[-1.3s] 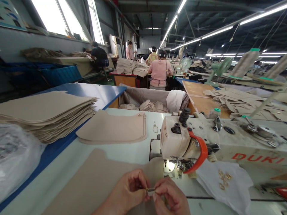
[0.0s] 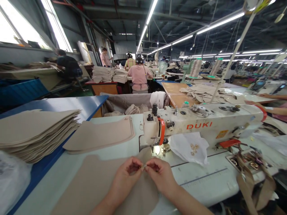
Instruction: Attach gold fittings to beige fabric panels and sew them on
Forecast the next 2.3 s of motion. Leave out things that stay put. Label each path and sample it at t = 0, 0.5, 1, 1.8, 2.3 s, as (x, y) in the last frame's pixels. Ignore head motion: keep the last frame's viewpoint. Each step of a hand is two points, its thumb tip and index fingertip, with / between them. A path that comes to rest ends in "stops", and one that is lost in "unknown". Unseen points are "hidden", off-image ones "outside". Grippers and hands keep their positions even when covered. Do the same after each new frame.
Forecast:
left hand: (144, 168)/(141, 167) (142, 166)/(142, 165) (145, 166)/(143, 162) (147, 167)/(146, 168) (147, 168)/(148, 166)
right hand: (146, 168)/(144, 169) (148, 165)/(146, 168) (147, 165)/(147, 168) (150, 167)/(146, 170) (153, 168)/(151, 171)

